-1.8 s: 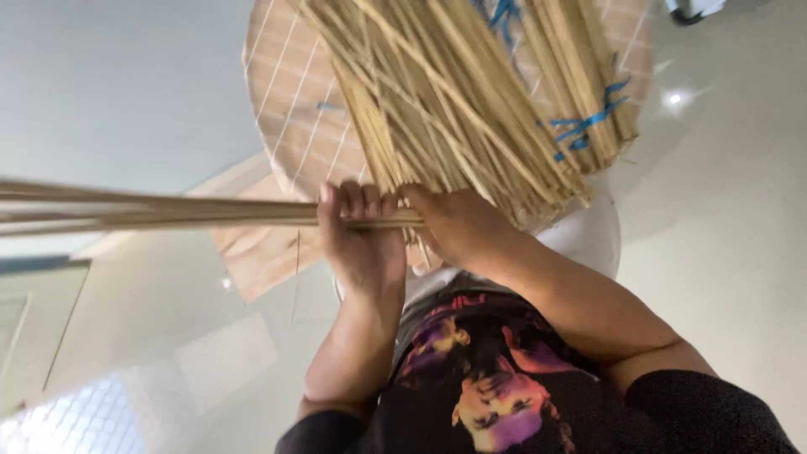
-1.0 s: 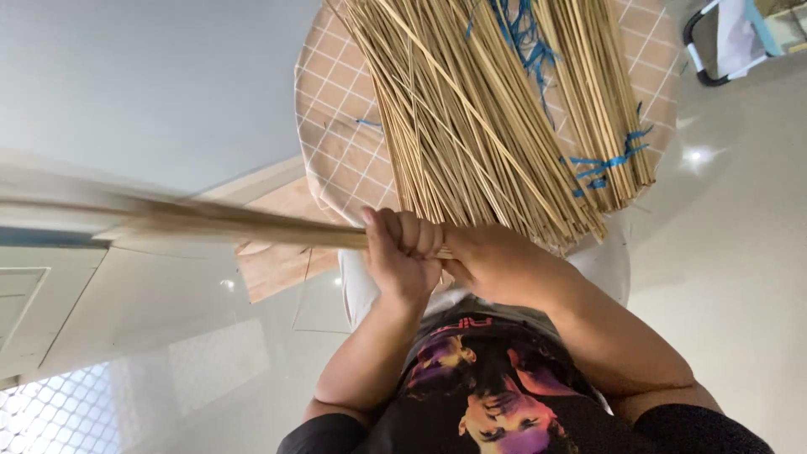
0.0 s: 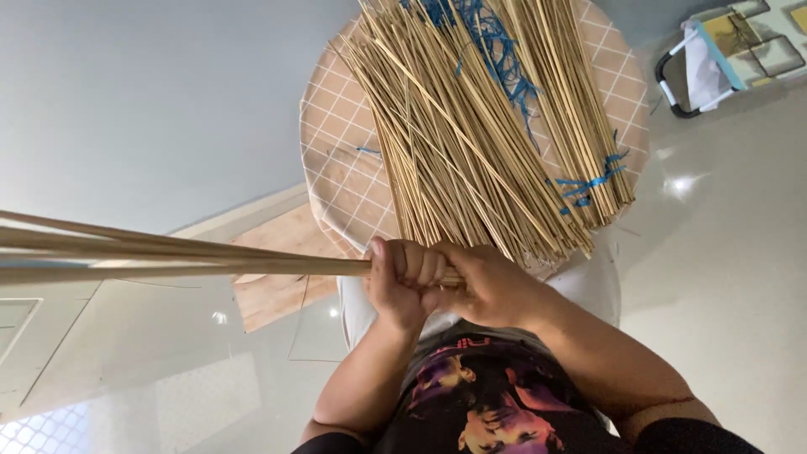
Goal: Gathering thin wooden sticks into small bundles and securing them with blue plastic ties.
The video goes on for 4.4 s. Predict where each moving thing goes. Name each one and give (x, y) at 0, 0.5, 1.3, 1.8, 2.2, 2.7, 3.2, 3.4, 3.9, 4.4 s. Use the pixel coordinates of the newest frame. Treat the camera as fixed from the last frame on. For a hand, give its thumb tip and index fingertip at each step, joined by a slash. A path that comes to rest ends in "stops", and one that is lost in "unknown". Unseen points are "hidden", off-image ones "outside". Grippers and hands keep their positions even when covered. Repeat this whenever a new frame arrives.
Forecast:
small bundle of thin wooden sticks: (208, 259) (217, 202) (315, 284) (291, 279) (291, 270) (290, 271) (359, 267) (360, 276) (327, 273) (347, 293)
blue plastic tie: hidden hidden hidden hidden (476, 10) outside (462, 220) (458, 230) (433, 216) (441, 242)
left hand: (364, 242)/(388, 282) (386, 273)/(395, 307) (445, 246)/(424, 245) (376, 185)/(358, 194) (376, 183)/(356, 199) (360, 186)/(352, 198) (449, 236)/(445, 198) (450, 234)/(436, 169) (429, 210)/(432, 172) (441, 247)/(431, 237)
right hand: (428, 302)/(427, 275) (427, 308)/(448, 333) (460, 224)/(466, 223) (496, 53)/(486, 46) outside outside (467, 185)/(468, 181) (465, 201)/(463, 195) (493, 248)/(479, 246) (461, 231)/(450, 241)

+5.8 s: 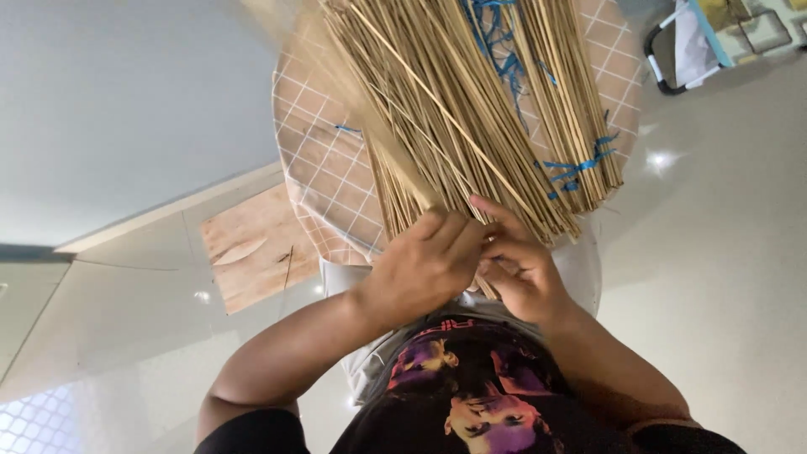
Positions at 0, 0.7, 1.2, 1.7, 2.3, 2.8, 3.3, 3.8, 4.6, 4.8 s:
small bundle of thin wooden sticks: (372, 126) (450, 146) (434, 151) (434, 159) (439, 162) (445, 168) (445, 167) (444, 170) (426, 152) (425, 156)
blue plastic tie: hidden (478, 228) (462, 227) (464, 223) (466, 227) (459, 251) (457, 246) (455, 246) (450, 247) (447, 255)
left hand: (468, 237)/(471, 233) (476, 239)/(467, 204) (445, 226)/(445, 224) (453, 231)/(455, 227) (459, 241)/(465, 236) (450, 255)/(435, 236) (449, 251)/(457, 238) (449, 252)/(459, 246) (434, 252)/(438, 248) (425, 244)/(424, 241)
right hand: (475, 267)/(475, 269) (480, 233)/(478, 232) (473, 247)/(466, 238) (460, 235)/(465, 222) (466, 236)/(462, 228) (464, 255)/(457, 247) (463, 242)/(458, 238) (474, 255)/(460, 247) (463, 257)/(474, 240) (449, 277)/(469, 253)

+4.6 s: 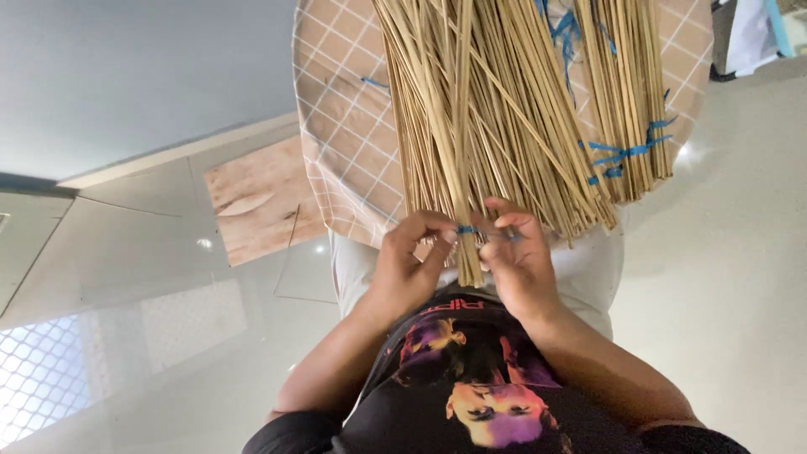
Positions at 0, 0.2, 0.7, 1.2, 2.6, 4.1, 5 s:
small bundle of thin wooden sticks: (451, 126) (449, 130) (362, 128) (177, 114) (692, 68) (617, 21) (617, 21)
blue plastic tie: (468, 230) (463, 237) (419, 235) (369, 177) (695, 139) (645, 129) (645, 129)
single thin wooden stick: hidden hidden hidden hidden hidden (510, 73) (370, 178)
left hand: (450, 234)/(455, 230) (441, 224)/(440, 221) (386, 145)/(392, 173) (347, 119)/(338, 141) (406, 170)/(430, 151) (423, 171)/(401, 165) (398, 175)/(440, 185)
right hand: (481, 241)/(493, 225) (464, 261)/(487, 237) (459, 251)/(464, 217) (476, 249)/(474, 211) (688, 165)/(684, 153) (545, 151)/(544, 140) (441, 226)/(425, 204)

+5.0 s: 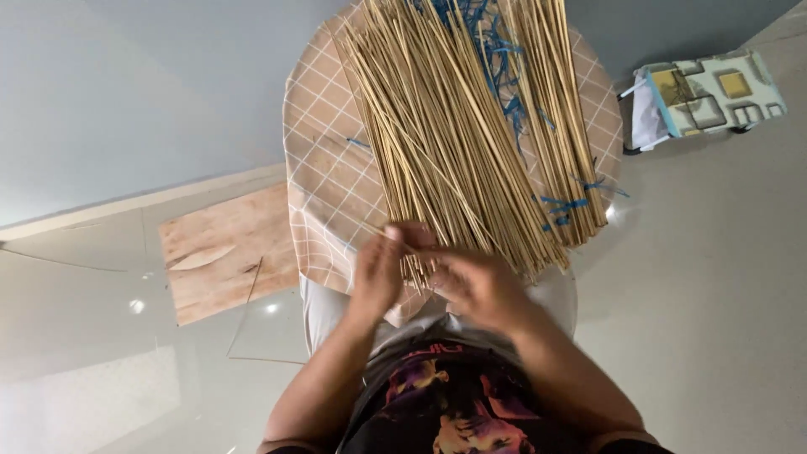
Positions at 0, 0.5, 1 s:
single thin wooden stick: (368, 227) (334, 141) (340, 124)
left hand: (396, 225)/(432, 234) (342, 223)/(355, 208) (364, 215)/(380, 200)
right hand: (436, 272)/(420, 252) (522, 219)/(521, 213) (530, 230)/(515, 219)

